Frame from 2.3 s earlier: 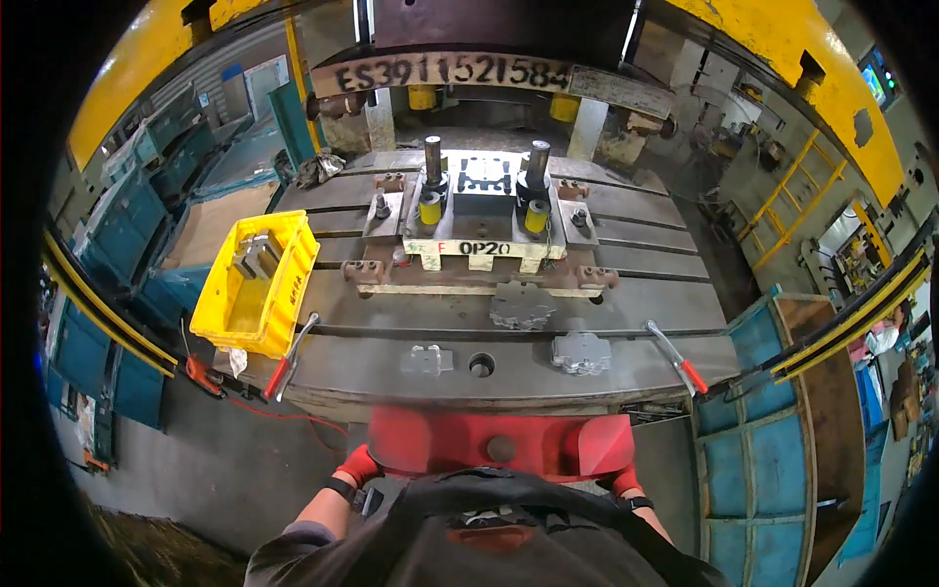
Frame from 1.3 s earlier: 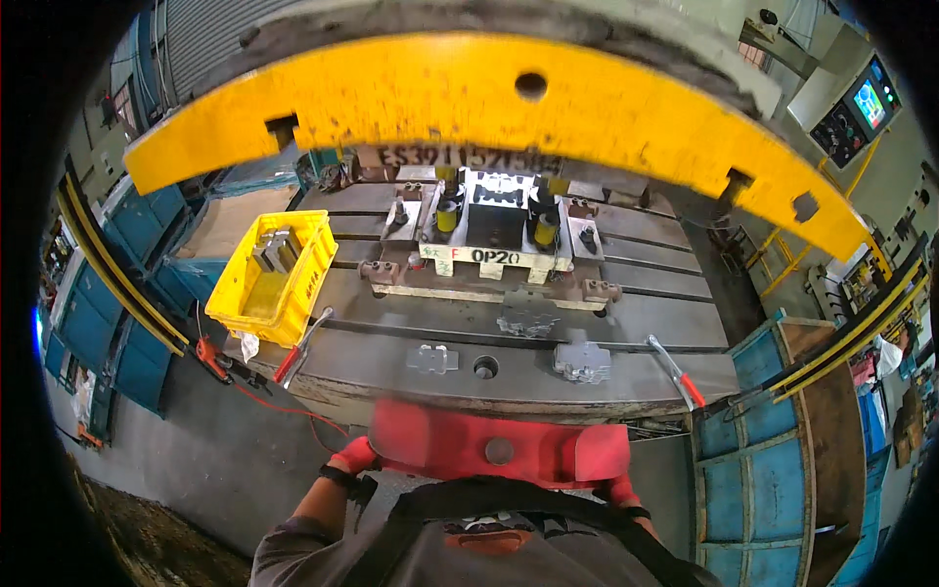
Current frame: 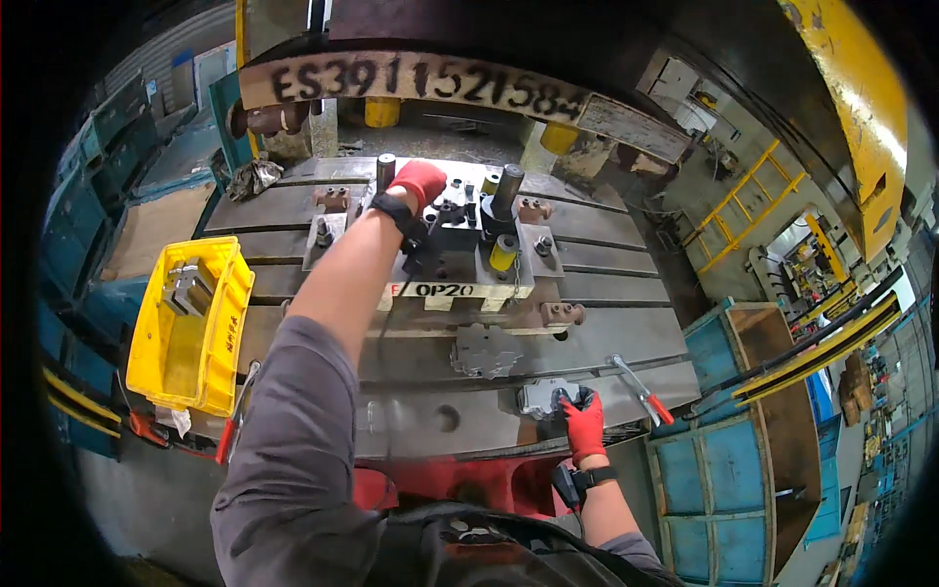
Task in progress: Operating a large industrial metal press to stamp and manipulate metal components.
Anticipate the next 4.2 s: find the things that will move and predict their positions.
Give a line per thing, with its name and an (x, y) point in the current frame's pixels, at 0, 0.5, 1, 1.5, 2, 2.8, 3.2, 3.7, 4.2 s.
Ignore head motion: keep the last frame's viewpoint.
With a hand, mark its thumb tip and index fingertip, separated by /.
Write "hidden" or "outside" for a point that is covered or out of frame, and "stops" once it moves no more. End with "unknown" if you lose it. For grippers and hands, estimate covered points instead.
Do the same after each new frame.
notched steel plate: (452, 210) (469, 183) (388, 404) (387, 415) stops
notched steel plate: (549, 396) (552, 396) (558, 385) (572, 377) (479, 198) (440, 195) stops
left hand: (435, 182)/(430, 184) (453, 175)/(457, 178) (362, 399)/(366, 388) (360, 413)/(343, 378) (287, 477)/(300, 486) (308, 474)/(321, 476) (320, 479)/(329, 480) (327, 482)/(333, 485) (332, 474)/(334, 479)
right hand: (560, 400)/(579, 390) (569, 397)/(588, 390) (583, 389)/(584, 386) (598, 376)/(601, 368) (514, 201)/(517, 188) (451, 189)/(467, 169) (441, 216)/(448, 195) (442, 225)/(450, 194) (440, 248)/(453, 212)

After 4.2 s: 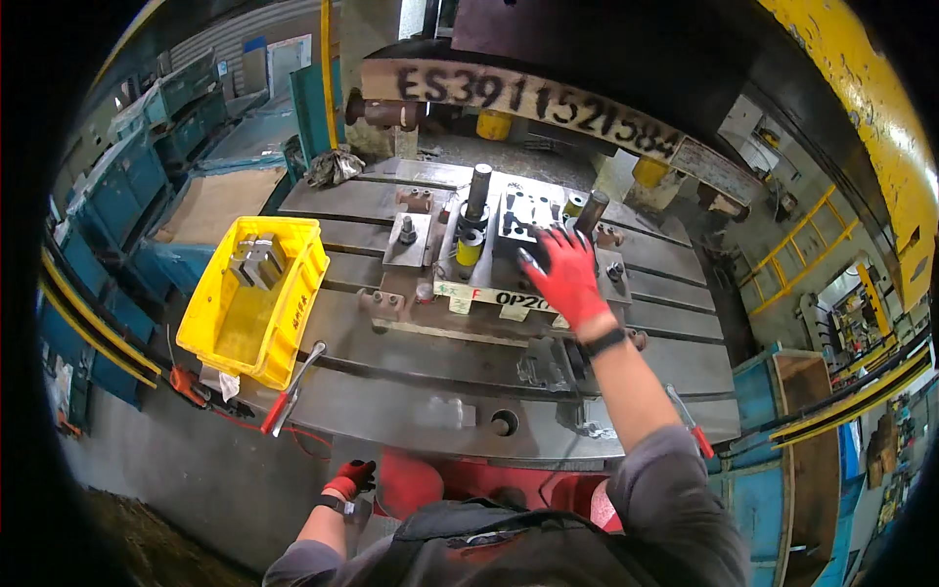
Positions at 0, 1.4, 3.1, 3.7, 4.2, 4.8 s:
notched steel plate: (528, 217) (528, 217) (528, 217) (519, 213) (566, 217) (448, 410)
left hand: (371, 462)/(371, 467) (380, 490)/(379, 478) (419, 345)/(428, 340) (514, 196)/(498, 196) (544, 201)/(539, 207) (417, 404)/(421, 391)
right hand: (527, 261)/(542, 229) (599, 502)/(598, 491) (624, 417)/(640, 410) (624, 427)/(635, 412) (615, 422)/(629, 413) (637, 412)/(632, 416)

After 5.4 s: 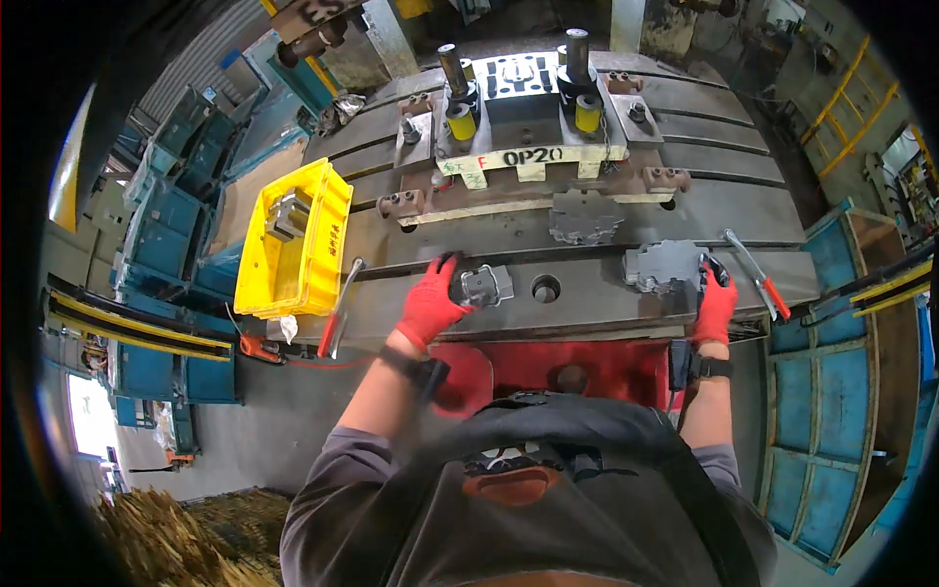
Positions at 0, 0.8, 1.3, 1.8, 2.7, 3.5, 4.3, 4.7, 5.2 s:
notched steel plate: (669, 261) (666, 243) (678, 245) (562, 84) (518, 76) stops
left hand: (470, 302)/(456, 258) (469, 321)/(474, 272) (492, 299)/(489, 242) (440, 313)/(433, 281) (407, 402)/(406, 393) (459, 395)/(463, 376) (452, 387)/(456, 377) (454, 381)/(461, 372) (401, 370)/(406, 368)
right hand: (707, 264)/(709, 261) (695, 242)/(696, 236) (710, 255)/(709, 249) (595, 92)/(603, 74) (497, 103)/(511, 82) (731, 370)/(728, 379) (686, 378)/(685, 381) (676, 385)/(679, 385) (734, 352)/(743, 351)

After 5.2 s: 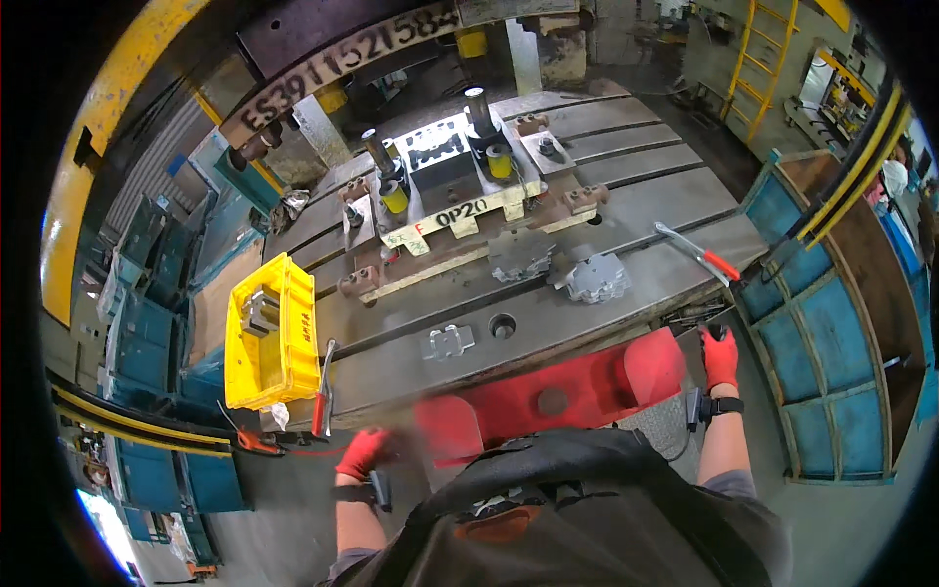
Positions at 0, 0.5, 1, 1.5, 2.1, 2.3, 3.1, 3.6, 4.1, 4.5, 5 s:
notched steel plate: (436, 150) (436, 150) (432, 154) (404, 141) (450, 344) stops
notched steel plate: (596, 277) (596, 277) (595, 264) (596, 237) (573, 283) (568, 293) (540, 292) (530, 316) (463, 164) (435, 142) (431, 144)
left hand: (393, 434)/(397, 433) (411, 182)/(414, 184) (412, 152)/(407, 154) (396, 135)/(401, 145) (422, 351)/(416, 340) (417, 345)/(404, 331) (507, 308)/(520, 303) (499, 326)/(513, 307) (388, 323)/(393, 319) (371, 441)/(379, 440) (417, 456)/(421, 455)
right hand: (702, 332)/(711, 328) (577, 311)/(571, 266) (569, 301)/(566, 280) (612, 286)/(603, 259) (592, 330)/(585, 305) (588, 339)/(578, 314) (570, 350)/(558, 330) (556, 298)/(545, 265) (488, 139)/(491, 130) (453, 115)/(465, 108) (440, 128)/(456, 118)

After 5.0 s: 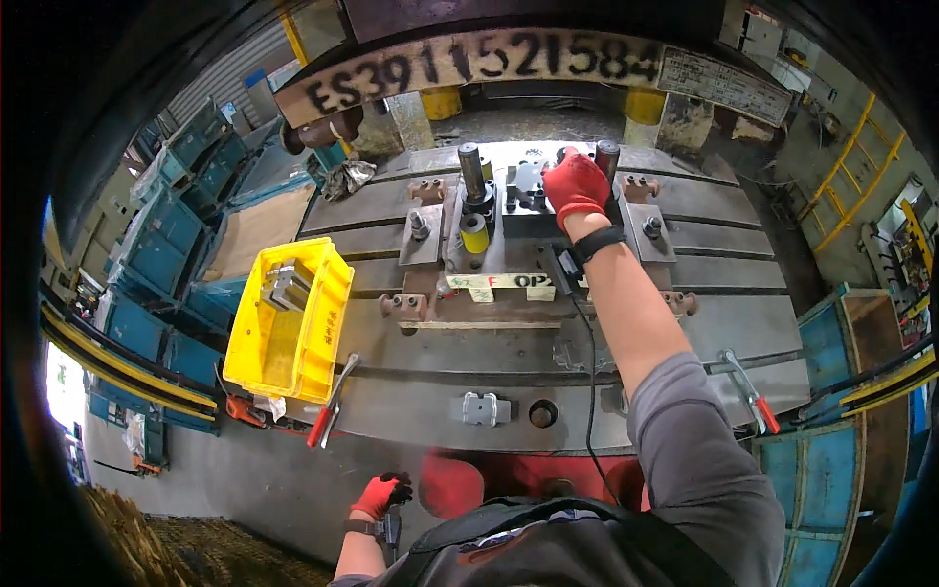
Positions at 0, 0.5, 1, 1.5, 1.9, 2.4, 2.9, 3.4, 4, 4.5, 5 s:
left hand: (407, 486)/(410, 485) (408, 479)/(411, 481) (429, 481)/(436, 477) (447, 500)/(447, 475) (447, 488)/(448, 472) (443, 480)/(445, 473) (431, 485)/(438, 477) (397, 406)/(409, 402) (532, 175)/(501, 166) (508, 176)/(499, 172) (505, 183)/(501, 178)
right hand: (547, 166)/(567, 159) (547, 173)/(559, 148) (597, 323)/(611, 292) (730, 475)/(729, 477) (669, 488)/(673, 477) (673, 478)/(671, 475) (669, 485)/(670, 480) (708, 420)/(720, 411) (654, 397)/(681, 381) stops

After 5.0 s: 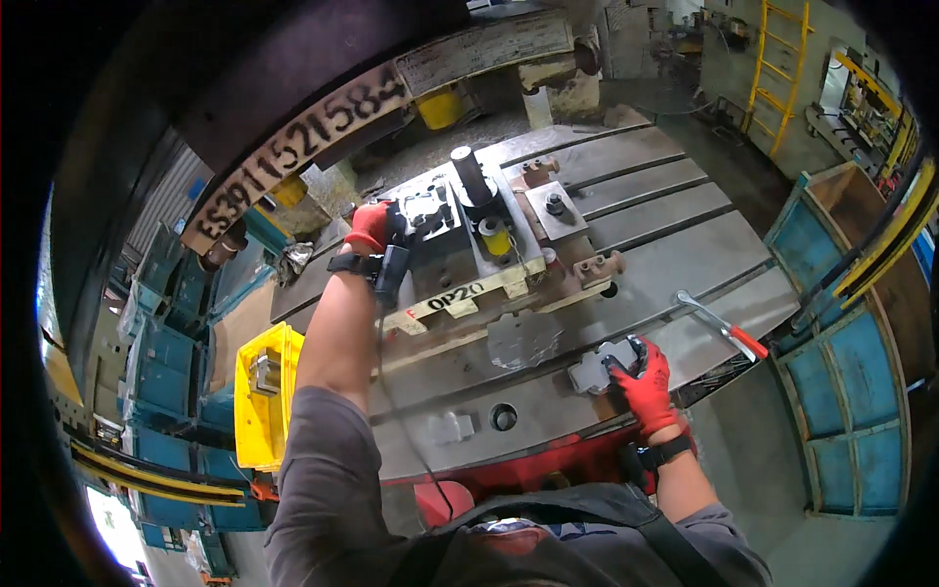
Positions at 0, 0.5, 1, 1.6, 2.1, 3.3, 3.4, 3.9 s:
notched steel plate: (423, 210) (425, 226) (444, 425) stops
notched steel plate: (602, 367) (599, 365) (609, 357) (610, 353) (609, 348) (480, 222) (440, 204) (431, 214)
left hand: (402, 222)/(397, 219) (381, 229)/(388, 218) (412, 427)/(413, 417) (440, 439)/(415, 408) (445, 444)/(424, 408) (421, 520)/(420, 512) (425, 535)/(424, 525) (427, 535)/(433, 530)
right hand: (613, 367)/(636, 340) (611, 364)/(635, 338) (619, 355)/(638, 334) (619, 351)/(637, 332) (639, 333)/(637, 330) (517, 226)/(513, 205) (459, 200)/(459, 186) (428, 203)/(438, 187)

